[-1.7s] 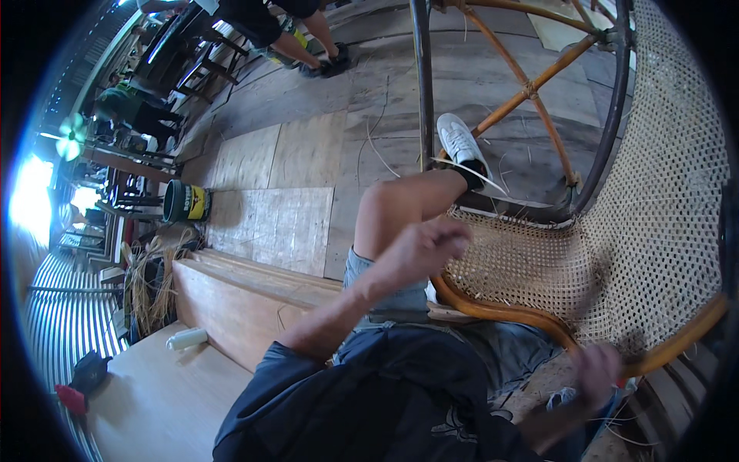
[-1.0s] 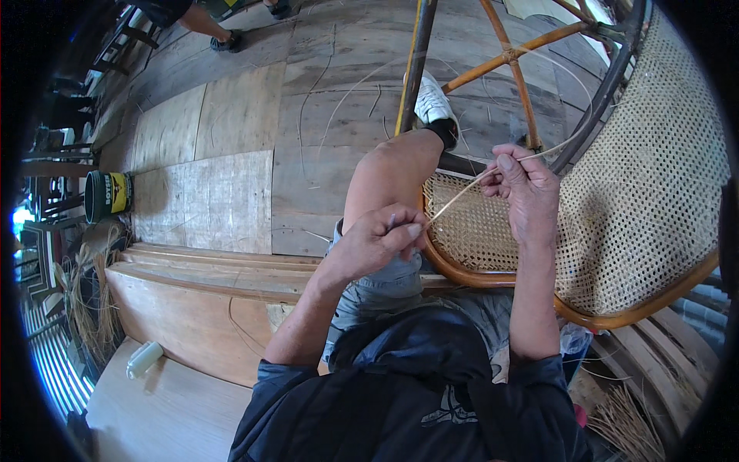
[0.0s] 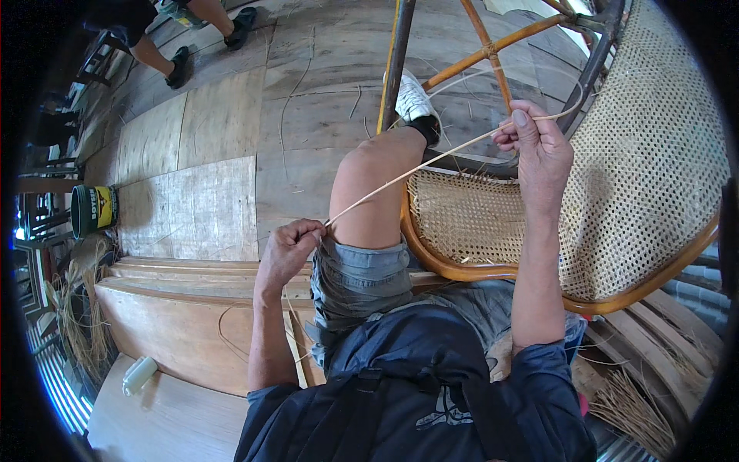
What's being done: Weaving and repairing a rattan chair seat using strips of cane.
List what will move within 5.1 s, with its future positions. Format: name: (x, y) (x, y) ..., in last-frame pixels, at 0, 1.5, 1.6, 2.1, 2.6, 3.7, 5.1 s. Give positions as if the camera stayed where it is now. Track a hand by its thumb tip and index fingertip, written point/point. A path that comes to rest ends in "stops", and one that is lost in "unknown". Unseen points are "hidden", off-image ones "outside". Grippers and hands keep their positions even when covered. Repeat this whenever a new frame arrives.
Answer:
thin cane strip: (445, 155) (507, 234) (512, 237) (482, 181) (482, 187) (501, 201) (510, 236)
small metal weaving tool: hidden (431, 182) (428, 188) (358, 260) (357, 255) (447, 220) (462, 240)
left hand: (315, 231)/(322, 230) (456, 170)/(462, 182) (456, 175)/(461, 189) (362, 233)/(371, 245) (361, 235)/(365, 242) (477, 217)/(466, 209) (491, 238)/(494, 235)
right hand: (520, 113)/(510, 103) (455, 213)/(460, 198) (458, 214)/(462, 199) (555, 143)/(550, 129) (557, 147)/(552, 134) (506, 195)/(502, 178) (495, 253)/(508, 223)

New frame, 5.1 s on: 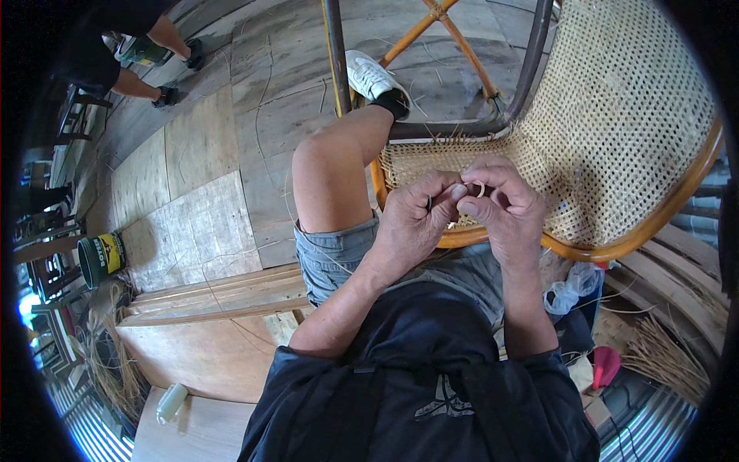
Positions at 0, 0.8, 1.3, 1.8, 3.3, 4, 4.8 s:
thin cane strip: (479, 187) (469, 198) (458, 200) (435, 191) (469, 240) (521, 233) (461, 256)
small metal weaving tool: (430, 203) (428, 231) (413, 220) hidden hidden (459, 236) (426, 257)
black-handled scissors: hidden hidden hidden hidden (495, 355) (480, 340) (471, 266)
left hand: (460, 194)/(465, 191) (451, 214)/(461, 199) (437, 209)/(437, 203) (435, 196)/(436, 184) (427, 256)/(435, 249) (483, 246)/(478, 253) (450, 258)/(444, 262)
right hand: (462, 209)/(469, 172) (473, 200)/(474, 183) (470, 204)/(471, 195) (438, 232)/(441, 219) (519, 300)/(515, 296) (464, 354)/(473, 348) (460, 286)/(465, 265)

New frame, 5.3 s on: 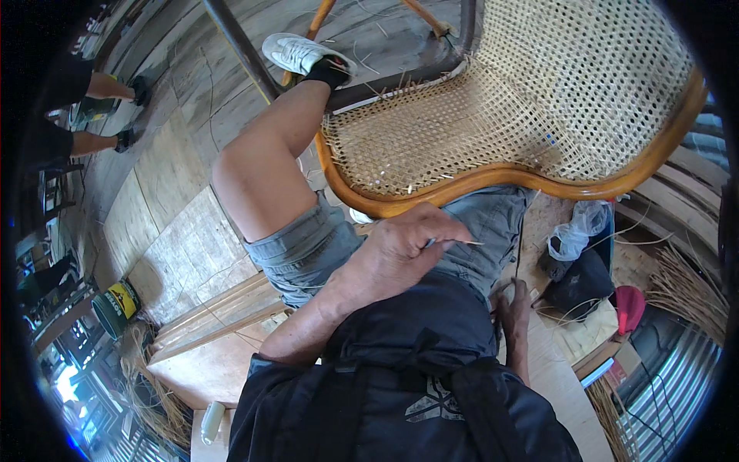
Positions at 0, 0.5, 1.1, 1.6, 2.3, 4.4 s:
thin cane strip: (471, 243) (432, 202) (474, 215) (510, 254) (496, 212) (506, 198)
small metal weaving tool: (430, 243) (392, 214) hidden hidden hidden (455, 205)
left hand: (441, 245)/(458, 235) (416, 209)/(411, 201) (392, 214)/(387, 208) (490, 256)/(488, 246) (441, 230)/(449, 221) (485, 222)/(489, 227)
right hand: (504, 285)/(513, 278) (479, 225)/(474, 223) (586, 230)/(581, 221) (720, 275)/(714, 269) (661, 245)/(667, 230) (596, 267)/(588, 269)

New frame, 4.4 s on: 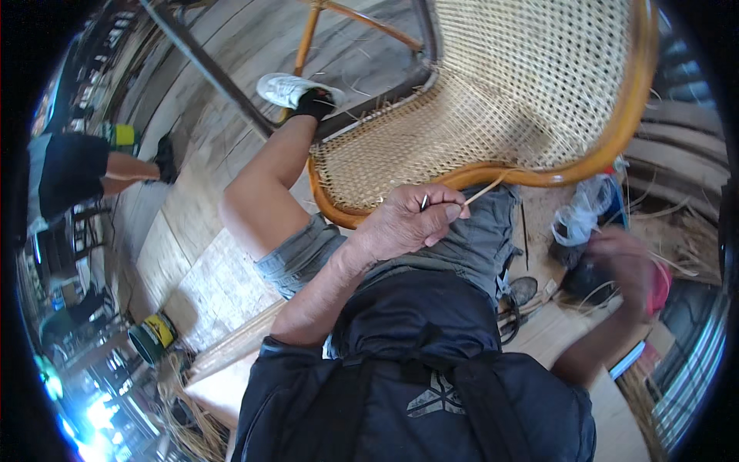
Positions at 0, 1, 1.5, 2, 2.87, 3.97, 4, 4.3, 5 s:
thin cane strip: (485, 189) (475, 201) (463, 200) (483, 185) (420, 194) (647, 158) (660, 172) (648, 151) (588, 140)
small metal weaving tool: (424, 202) (369, 221) (358, 221) hidden hidden hidden hidden hidden (546, 151)
left hand: (454, 214)/(462, 218) (391, 235)/(400, 236) (382, 231)/(393, 235) (388, 209)/(389, 208) (410, 179)/(403, 177) (362, 199)/(386, 205) (369, 208)/(393, 215) (412, 243)/(418, 240) (547, 160)/(549, 164)
right hand: (601, 247)/(594, 250) (568, 167)/(565, 161) (583, 157)/(580, 148) (597, 176)/(596, 172) (431, 196)/(429, 191) (650, 185)/(653, 164) (671, 198)/(675, 177) (658, 186)/(656, 167) (597, 139)/(605, 138)

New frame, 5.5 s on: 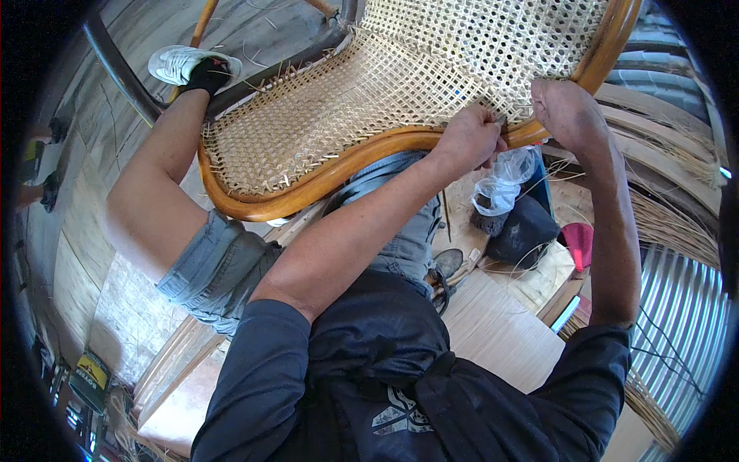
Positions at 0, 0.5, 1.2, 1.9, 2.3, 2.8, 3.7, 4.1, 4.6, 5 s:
thin cane strip: (533, 98) (518, 87) (531, 92) (522, 106) (508, 99) (489, 92) (520, 109) (522, 108) (540, 103) (538, 106)
left hand: (498, 128)/(499, 134) (506, 122)/(504, 130) (507, 112)/(490, 113) (460, 117)/(457, 113) (422, 125)/(411, 123) (478, 98)/(463, 98) (440, 127)/(425, 125) (436, 131)/(426, 131) stops
right hand: (538, 97)/(544, 97) (542, 97)/(543, 95) (542, 90)/(544, 83) (538, 103)/(546, 101) (539, 87)/(543, 69) (499, 86)/(507, 92) (535, 96)/(542, 94) (533, 97)/(545, 96) (553, 95)/(559, 95) (558, 102)/(565, 105)

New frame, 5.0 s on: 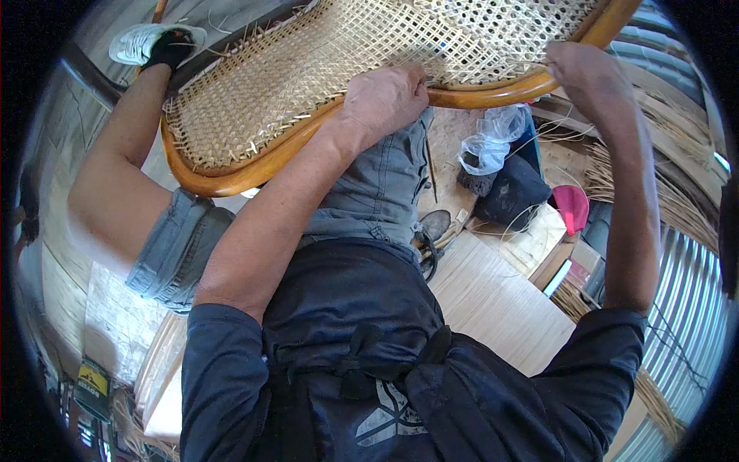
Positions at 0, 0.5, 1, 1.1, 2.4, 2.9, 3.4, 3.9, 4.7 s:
thin cane strip: (535, 62) (520, 128) (440, 151) (442, 153) (524, 93) (518, 81) (516, 73) (513, 78) hidden
small metal weaving tool: hidden (479, 101) (399, 151) (395, 152) (462, 67) (491, 60) (503, 59) (474, 64) hidden
left hand: (420, 86)/(412, 83) (483, 115)/(469, 105) (396, 160)/(380, 157) (393, 166)/(379, 162) (453, 67)/(449, 60) (482, 60)/(468, 51) (481, 57)/(466, 48) (461, 63)/(448, 61) (482, 69)/(475, 68)
right hand: (557, 60)/(564, 64) (542, 128)/(543, 131) (478, 154)/(477, 155) (464, 159)/(462, 148) (534, 108)/(535, 108) (528, 96)/(533, 102) (515, 85)/(522, 91) (516, 83)/(526, 94) (518, 84)/(521, 90)

